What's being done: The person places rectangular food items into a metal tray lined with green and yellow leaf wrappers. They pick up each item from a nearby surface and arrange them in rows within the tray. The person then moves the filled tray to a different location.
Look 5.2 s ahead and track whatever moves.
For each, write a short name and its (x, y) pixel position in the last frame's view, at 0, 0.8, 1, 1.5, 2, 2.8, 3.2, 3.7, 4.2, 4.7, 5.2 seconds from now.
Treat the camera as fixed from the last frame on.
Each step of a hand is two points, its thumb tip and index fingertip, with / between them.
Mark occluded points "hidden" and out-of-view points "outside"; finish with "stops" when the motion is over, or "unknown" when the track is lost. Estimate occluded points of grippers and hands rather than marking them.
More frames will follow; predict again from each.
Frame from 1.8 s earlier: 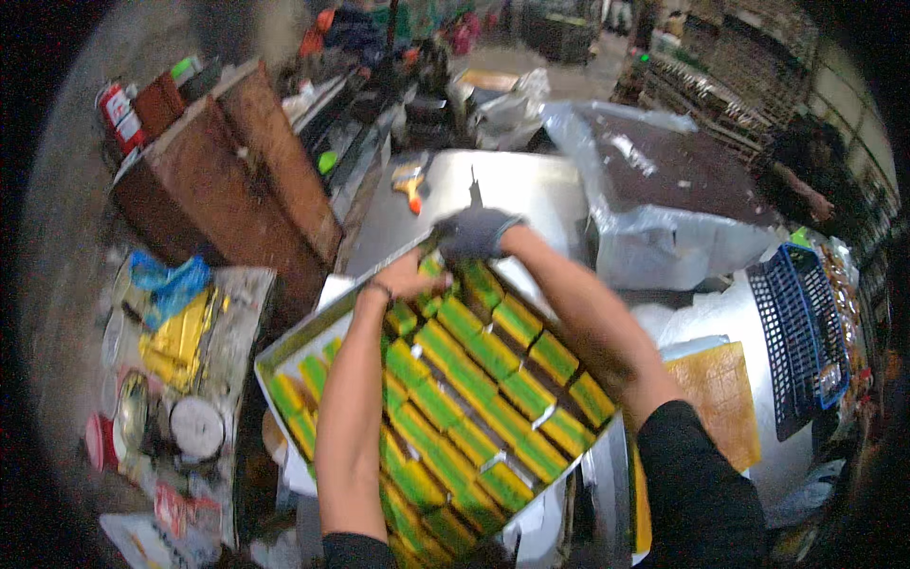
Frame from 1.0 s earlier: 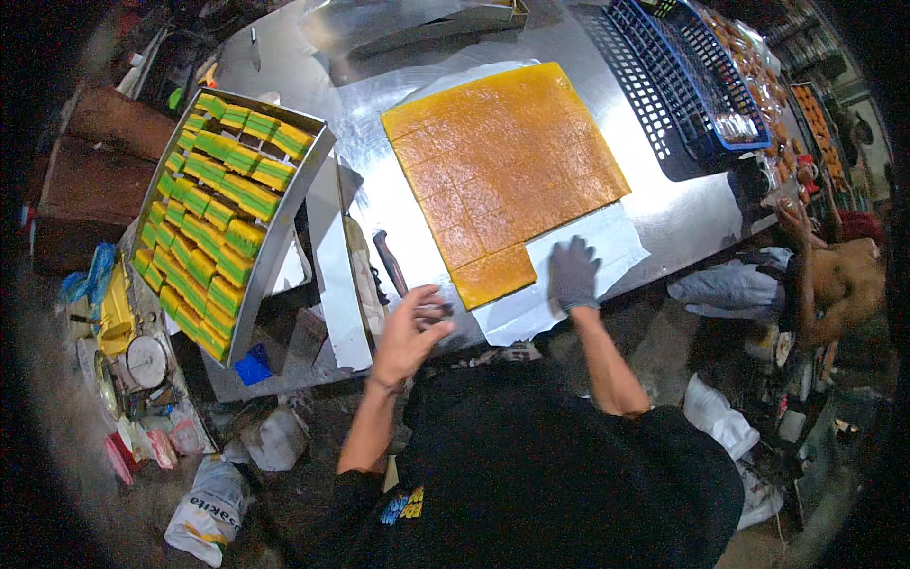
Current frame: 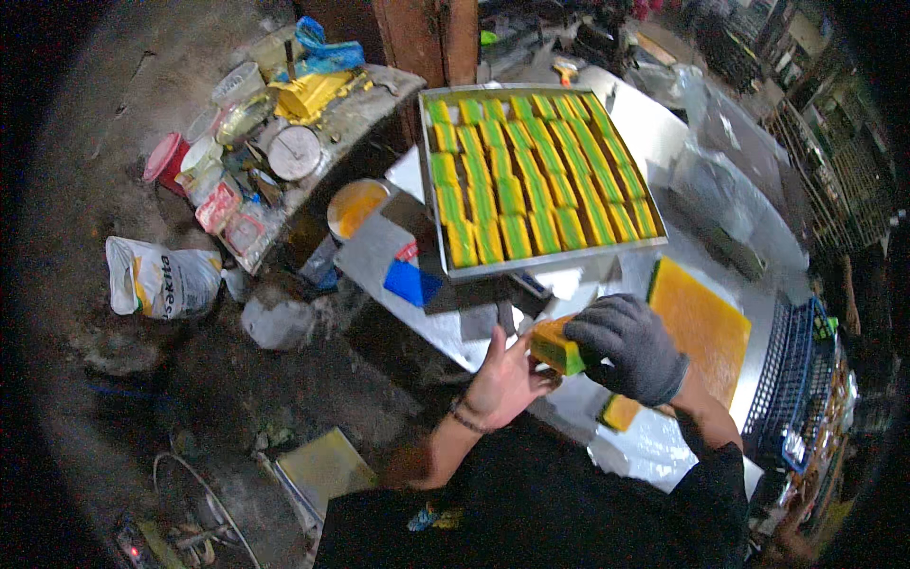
green and yellow layer cake slice: (559, 346) (442, 101) stops
green and yellow layer cake slice: (620, 411) (620, 411) (620, 411) (620, 411) (623, 408) (551, 229) (486, 90) stops
green and yellow layer cake slice: (714, 418) (714, 418) (714, 418) (714, 418) (714, 418) (714, 418) (714, 418) (714, 418) (714, 418) (705, 414) (679, 366)
left hand: (492, 323)/(559, 323) (303, 353)/(327, 343) (323, 335)/(345, 329) (479, 391)/(496, 385) (572, 429)/(581, 409) (496, 333)/(472, 252) (330, 355)/(299, 338) (349, 360)/(331, 338) (463, 377)/(473, 357) (531, 415)/(537, 387) (657, 360)/(658, 339)
right hand: (588, 362)/(569, 329) (453, 108)/(448, 97) (468, 95)/(458, 70) (696, 387)/(703, 389) (596, 414)/(645, 412) (575, 257)/(575, 228) (512, 95)/(508, 84) (506, 96)/(498, 72) (682, 376)/(697, 380) (710, 420)/(720, 422) (710, 369)/(714, 346)

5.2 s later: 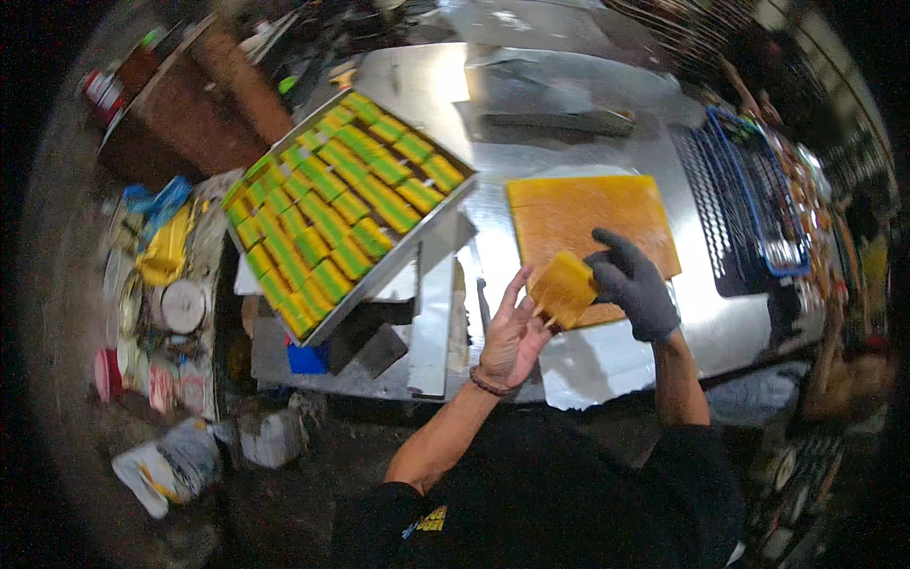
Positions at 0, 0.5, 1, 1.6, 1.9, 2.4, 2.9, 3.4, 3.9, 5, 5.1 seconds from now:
green and yellow layer cake slice: (563, 287) (323, 276) (295, 136) (283, 147) stops
green and yellow layer cake slice: hidden hidden hidden hidden (642, 297) (659, 292) (484, 298) (308, 128) stops
left hand: (528, 300)/(529, 273) (290, 336)/(327, 297) (296, 435)/(284, 421) (276, 403)/(296, 388) (355, 379)/(378, 359) (506, 366)/(514, 342) (438, 281)/(476, 266) (246, 387)/(275, 360) (301, 453)/(302, 452) (360, 457)/(351, 448) (364, 455)/(355, 445)
right hand: (598, 271)/(596, 240) (367, 268)/(325, 251) (309, 136)/(304, 131) (391, 151)/(383, 127) (660, 285)/(679, 289) (660, 290)/(681, 281) (525, 322)/(503, 291) (325, 118)/(310, 116) (342, 106)/(330, 98) (561, 146)/(557, 126) (602, 176)/(605, 161)

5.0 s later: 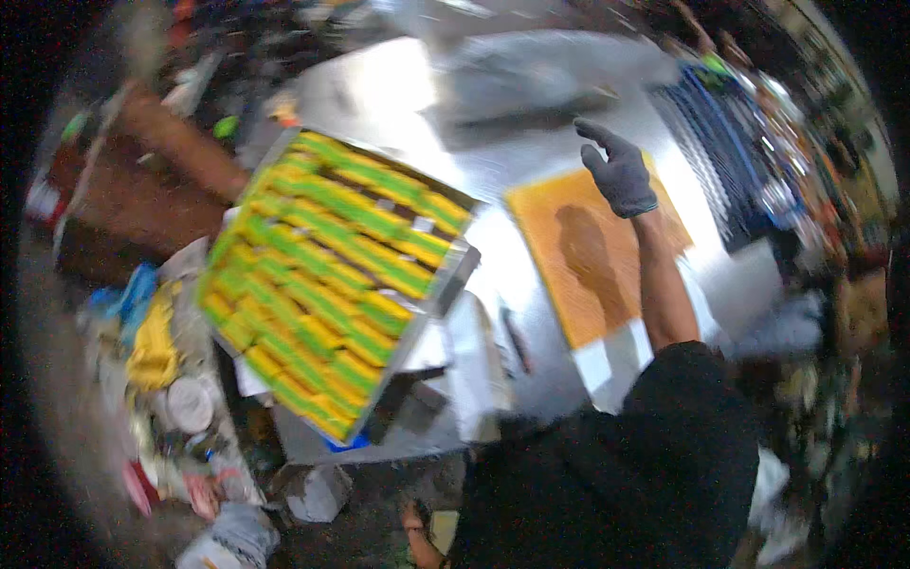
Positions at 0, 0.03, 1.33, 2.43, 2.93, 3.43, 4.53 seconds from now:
green and yellow layer cake slice: hidden hidden (467, 370) (277, 149) stops
green and yellow layer cake slice: hidden hidden hidden hidden hidden (635, 288) (232, 326)
green and yellow layer cake slice: hidden hidden hidden hidden hidden (601, 309) (332, 251)
left hand: (418, 495)/(405, 487) (421, 492)/(408, 483) (406, 385)/(452, 334) (372, 513)/(374, 510) (435, 489)/(437, 480) (558, 392)/(549, 358) (258, 344)/(212, 323)
right hand: (566, 145)/(556, 121) (612, 169)/(610, 149) (503, 366)/(463, 368) (300, 120)/(277, 121) (623, 216)/(633, 199) (623, 288)/(648, 265) (335, 239)/(340, 190)

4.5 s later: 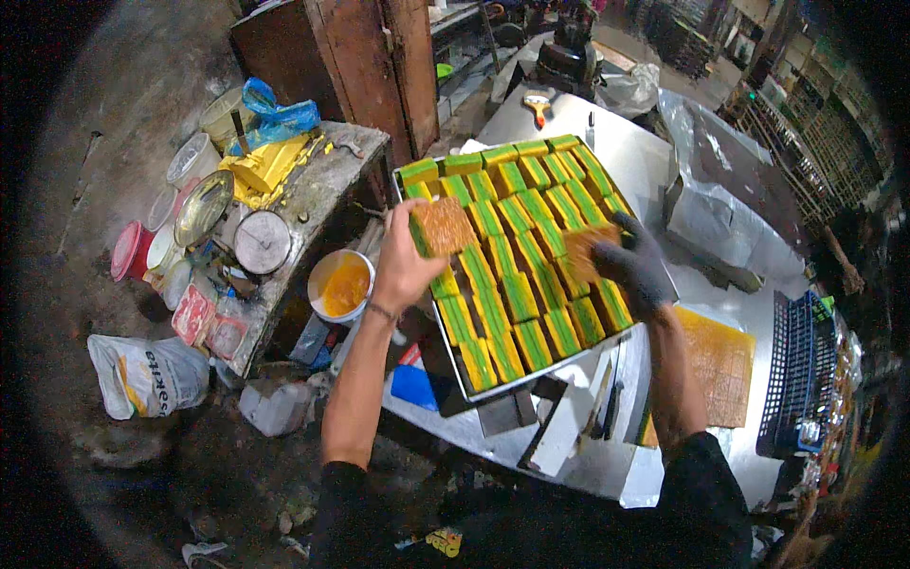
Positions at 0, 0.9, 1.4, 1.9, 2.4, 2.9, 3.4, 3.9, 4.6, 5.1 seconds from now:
green and yellow layer cake slice: (442, 226) (431, 185) stops
green and yellow layer cake slice: (591, 252) (484, 170) stops
green and yellow layer cake slice: hidden hidden (636, 424) (633, 437) (537, 169) (523, 160) stops
green and yellow layer cake slice: hidden hidden (733, 411) (733, 411) (733, 411) (735, 413) (737, 414) (745, 409) (613, 453) (451, 420)
green and yellow layer cake slice: hidden hidden hidden hidden hidden hidden hidden (721, 412) (737, 409) (578, 161)
left hand: (446, 260)/(422, 207) (433, 250)/(402, 190) (631, 441)/(622, 422) (623, 437)/(624, 419) (434, 467)/(434, 419) (408, 457)/(409, 423) (579, 476)/(575, 460) (667, 467)/(659, 441) (606, 460)/(595, 422) (437, 453)/(407, 395)
right hand: (599, 246)/(609, 217) (641, 281)/(652, 259) (644, 432)/(659, 421) (627, 459)/(665, 399) (530, 187)/(554, 148) (575, 196)/(593, 171) (723, 407)/(729, 406) (741, 407)/(756, 403) (738, 399)/(751, 389) (588, 151)/(601, 141)

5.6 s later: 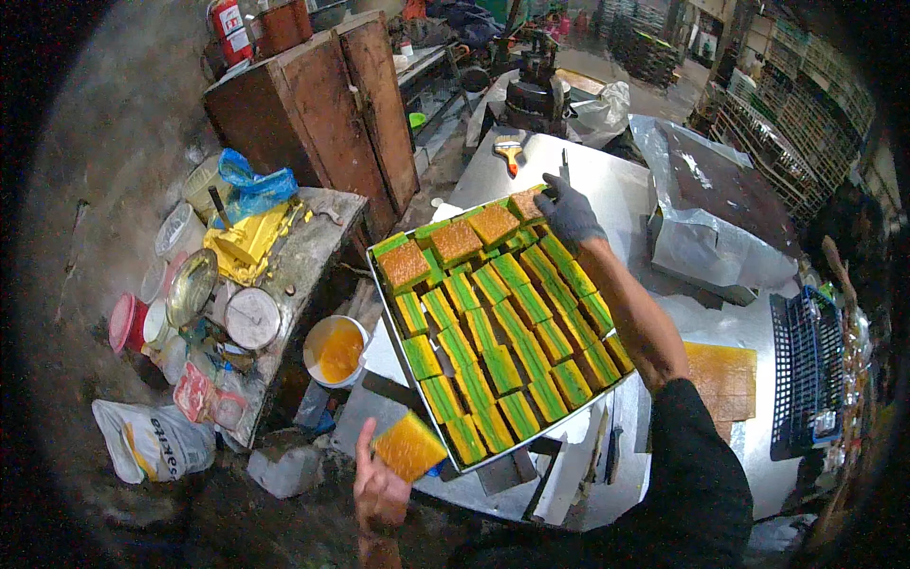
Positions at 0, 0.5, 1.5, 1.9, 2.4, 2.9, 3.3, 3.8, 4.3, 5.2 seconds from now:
green and yellow layer cake slice: (408, 447) (430, 321) (424, 308) stops
green and yellow layer cake slice: hidden hidden (700, 428) (709, 429) (618, 476) (483, 488) (452, 455) (533, 271) (516, 258) (516, 258)
green and yellow layer cake slice: hidden hidden hidden hidden (715, 426) (487, 283) (469, 279) stops
left hand: (383, 470)/(370, 420) (370, 397)/(364, 359) (640, 502)/(639, 474) (682, 440)/(680, 425) (605, 489)/(599, 450) (459, 522)/(450, 455) (425, 485)/(419, 425) (464, 348)/(408, 289) (453, 409)/(406, 354) (655, 446)/(650, 417)
right hand: (528, 212)/(537, 179) (449, 337)/(410, 281) (711, 430)/(720, 427) (725, 433)/(733, 412) (714, 419)/(726, 409) (494, 280)/(507, 252) (487, 275)/(510, 243) (533, 275)/(542, 249) (564, 272)/(585, 236) (690, 438)/(701, 418)

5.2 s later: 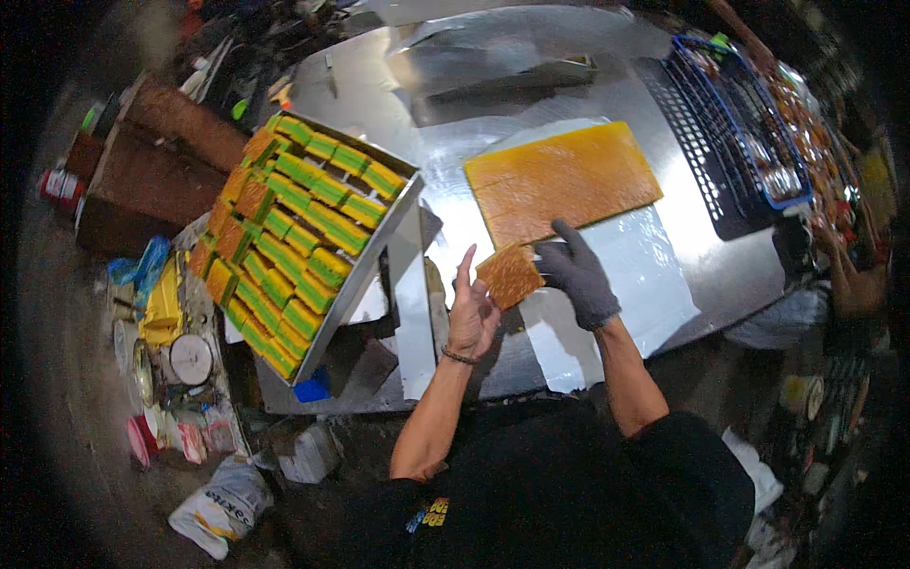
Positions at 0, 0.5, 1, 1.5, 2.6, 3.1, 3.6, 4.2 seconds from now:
green and yellow layer cake slice: (509, 276) (355, 383) (257, 381) (250, 332) (236, 304) stops
green and yellow layer cake slice: hidden (505, 258) (285, 140) (279, 164) stops
green and yellow layer cake slice: (644, 189) (644, 189) (644, 189) (644, 189) (642, 195) (572, 183) (265, 250) (253, 256)
left hand: (481, 285)/(474, 253) (339, 406)/(334, 358) (250, 395)/(242, 372) (241, 342)/(231, 330) (385, 319)/(359, 288) (482, 301)/(457, 258) (371, 401)/(346, 373) (361, 399)/(341, 370)
right hand: (543, 256)/(566, 225) (493, 263)/(535, 220) (286, 154)/(307, 104) (321, 170)/(328, 123) (641, 184)/(655, 183) (582, 173)/(587, 155) (267, 236)/(279, 201) (299, 222)/(307, 182)

